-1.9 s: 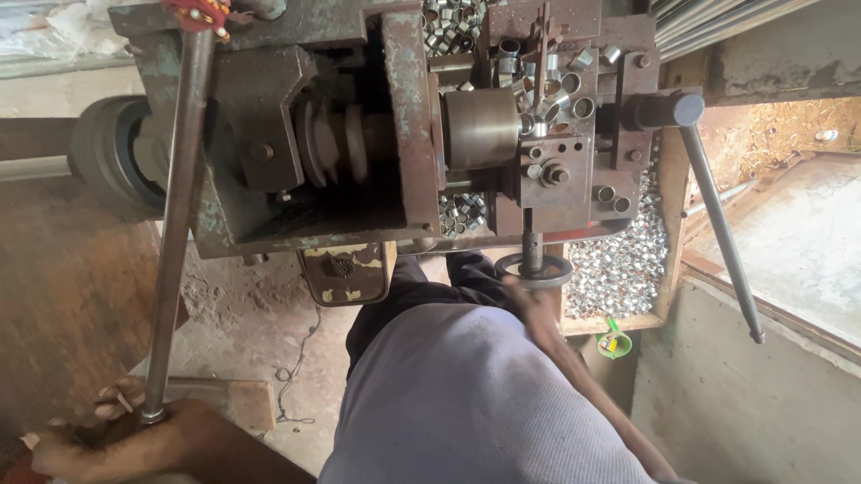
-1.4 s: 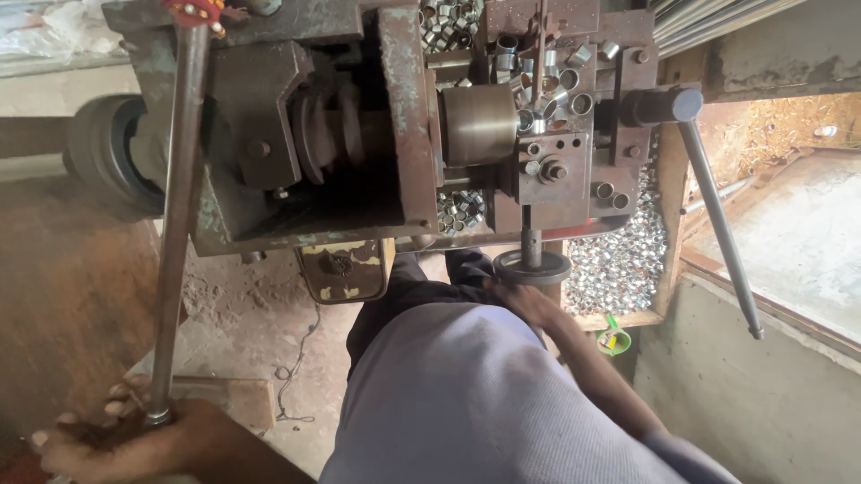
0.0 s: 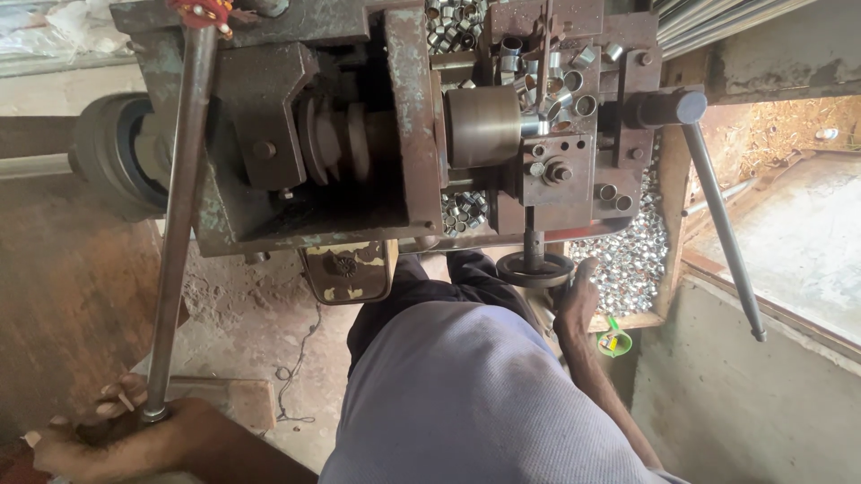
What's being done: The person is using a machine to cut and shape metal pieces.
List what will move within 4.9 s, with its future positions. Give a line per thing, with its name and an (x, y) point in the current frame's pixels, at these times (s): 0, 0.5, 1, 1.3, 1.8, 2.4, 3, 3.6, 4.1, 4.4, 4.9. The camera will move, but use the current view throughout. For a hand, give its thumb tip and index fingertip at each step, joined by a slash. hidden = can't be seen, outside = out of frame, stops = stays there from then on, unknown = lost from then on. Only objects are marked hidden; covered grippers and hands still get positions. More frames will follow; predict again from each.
long steel lever: (178, 222) (176, 210) (201, 217) (262, 199) (310, 194) (252, 324) (232, 252) (225, 241) (217, 250) (219, 250) (218, 257)
black handwheel: (534, 269) (533, 263) (540, 264) (563, 259) (574, 261) (522, 245) stops
handful of cut metal rings: (556, 87) (556, 87) (556, 87) (556, 87) (556, 87) (556, 87) (556, 87) (555, 62) (542, 85) (534, 94) (534, 91)
left hand: (92, 427)/(62, 409) (106, 385)/(36, 422) (127, 373)/(60, 401) (171, 332)/(165, 327) (299, 295)/(270, 273) (299, 371)/(259, 356) (286, 343)/(236, 323) (275, 338)/(228, 321) (269, 344)/(216, 325) (268, 345)/(219, 326) (266, 348)/(218, 333)
right hand: (597, 261)/(557, 288) (492, 271)/(498, 266) (527, 270)/(519, 265) (528, 274)/(526, 268) (589, 269)/(576, 256) (613, 227)/(621, 219) (563, 149)/(632, 22) (587, 37)/outside (571, 37)/outside (589, 73)/outside (570, 51)/outside

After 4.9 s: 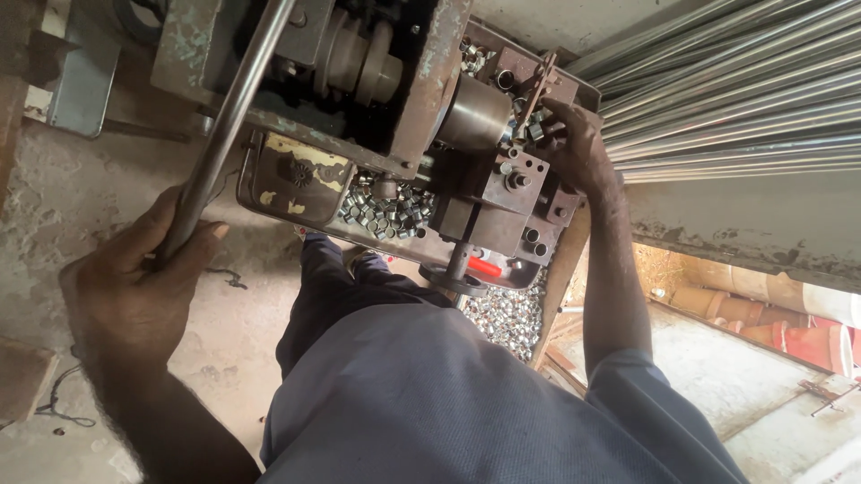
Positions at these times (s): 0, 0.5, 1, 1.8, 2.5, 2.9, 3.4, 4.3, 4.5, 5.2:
long steel lever: (234, 108) (227, 114) (223, 117) (226, 118) (216, 118) (215, 117) (204, 135) (55, 136) (1, 166) hidden
left hand: (217, 225)/(183, 178) (216, 226)/(182, 179) (212, 225)/(181, 183) (213, 225)/(180, 192) (203, 226)/(181, 207) (204, 229)/(184, 215) (192, 248)/(156, 205) (44, 309)/(5, 300) (22, 363)/outside outside
right hand: (538, 145)/(542, 101) (532, 144)/(549, 101) (534, 144)/(545, 102) (524, 131)/(524, 111) (532, 119)/(529, 108) (521, 118)/(513, 98) (666, 157)/(558, 161) (455, 315)/(458, 318) (451, 313)/(451, 310) (301, 276)/(288, 194)

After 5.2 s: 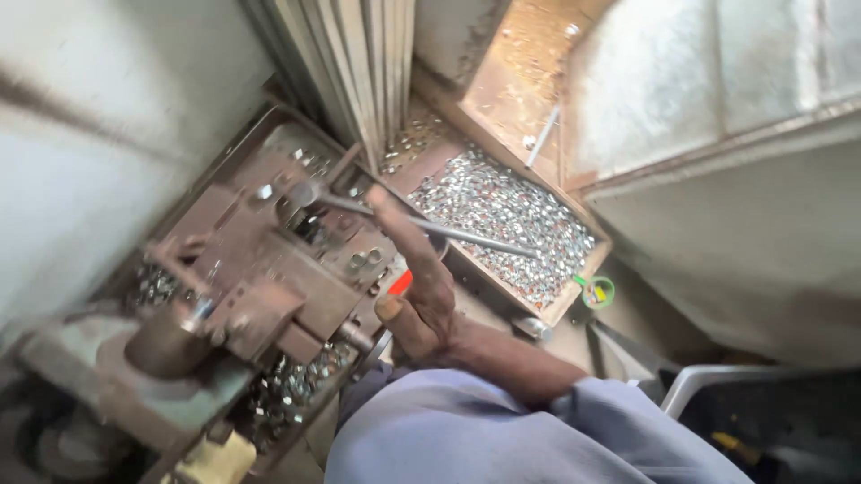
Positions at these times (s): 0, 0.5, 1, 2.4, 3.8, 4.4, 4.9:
long steel lever: hidden hidden hidden (258, 103) (291, 63) (286, 64) (285, 48)
left hand: (127, 380)/(95, 340) (628, 433)/(741, 264) (727, 426)/outside (272, 113)/(254, 92) (248, 174)/(235, 153) (243, 170)/(230, 156) (232, 175)/(229, 159)
right hand: (368, 301)/(355, 231) outside unknown

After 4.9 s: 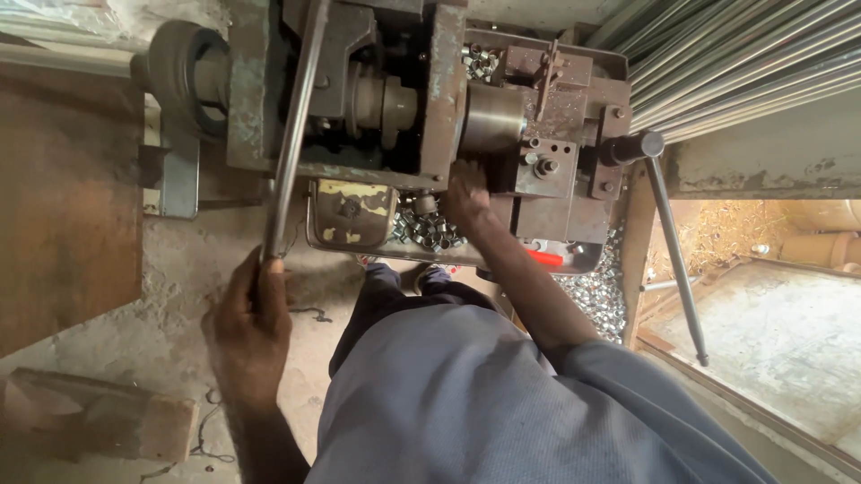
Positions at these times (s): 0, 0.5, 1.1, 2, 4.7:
long steel lever: (293, 141) (295, 123) (291, 117) (252, 110) (238, 158)
black handwheel: (520, 272) (520, 272) (520, 272) (520, 272) (538, 268)
left hand: (273, 270)/(266, 253) (269, 268)/(275, 257) (259, 258)/(266, 243) (90, 282)/(132, 273) (139, 304)/(111, 288)
right hand: (446, 189)/(442, 151) (423, 170)/(424, 147) (440, 178)/(442, 174) (532, 308)/(531, 316) (532, 305)/(522, 315)

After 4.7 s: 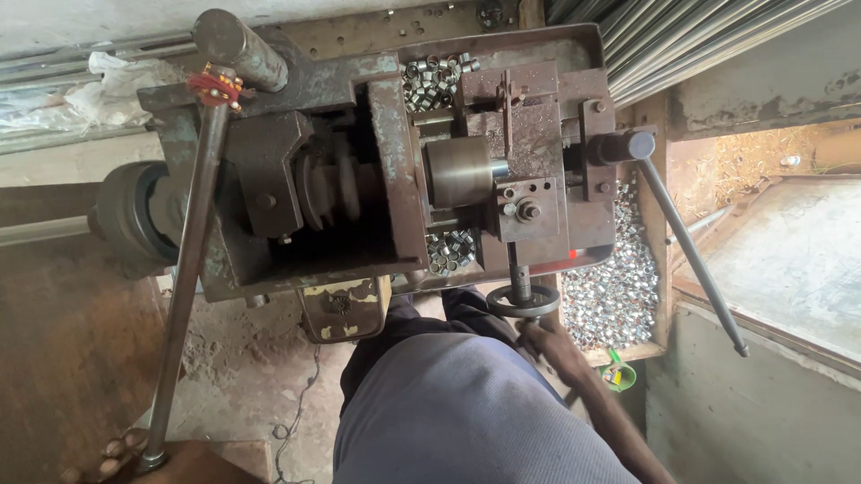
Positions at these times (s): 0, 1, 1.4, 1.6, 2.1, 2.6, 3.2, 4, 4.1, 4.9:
left hand: (131, 471)/(101, 464) (119, 475)/(90, 465) (109, 481)/(79, 468) (109, 467)/(84, 455) (104, 474)/(78, 458) (93, 468)/(77, 450) (82, 478)/(78, 449) (120, 464)/(74, 459) (120, 464)/(75, 465) outside/(74, 458)
right hand: (527, 326)/(519, 334) (516, 324)/(508, 325) (526, 308)/(516, 319) (540, 303)/(527, 318) (572, 294)/(550, 318) (575, 294)/(550, 320) (537, 324)/(526, 329) (559, 313)/(547, 314) (527, 308)/(523, 302) (590, 293)/(560, 324)

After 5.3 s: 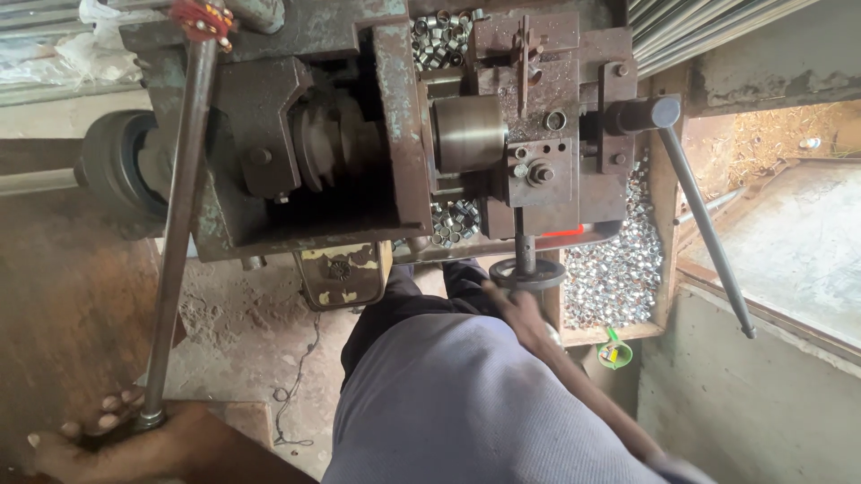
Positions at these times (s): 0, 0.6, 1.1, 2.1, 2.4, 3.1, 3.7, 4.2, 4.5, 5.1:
left hand: (100, 423)/(49, 423) (116, 410)/(60, 439) (92, 425)/(33, 429) (97, 425)/(40, 428) (90, 417)/(44, 421) (112, 394)/(56, 429) (92, 412)/(17, 439) (92, 426)/(37, 423) (100, 419)/(42, 427) (108, 401)/(48, 429)
right hand: (504, 277)/(505, 281) (490, 273)/(502, 273) (542, 293)/(528, 296) (583, 263)/(550, 295) (486, 277)/(492, 286) (498, 274)/(502, 274) (513, 283)/(500, 294) (582, 268)/(549, 295) (542, 271)/(529, 279) (511, 303)/(500, 302)

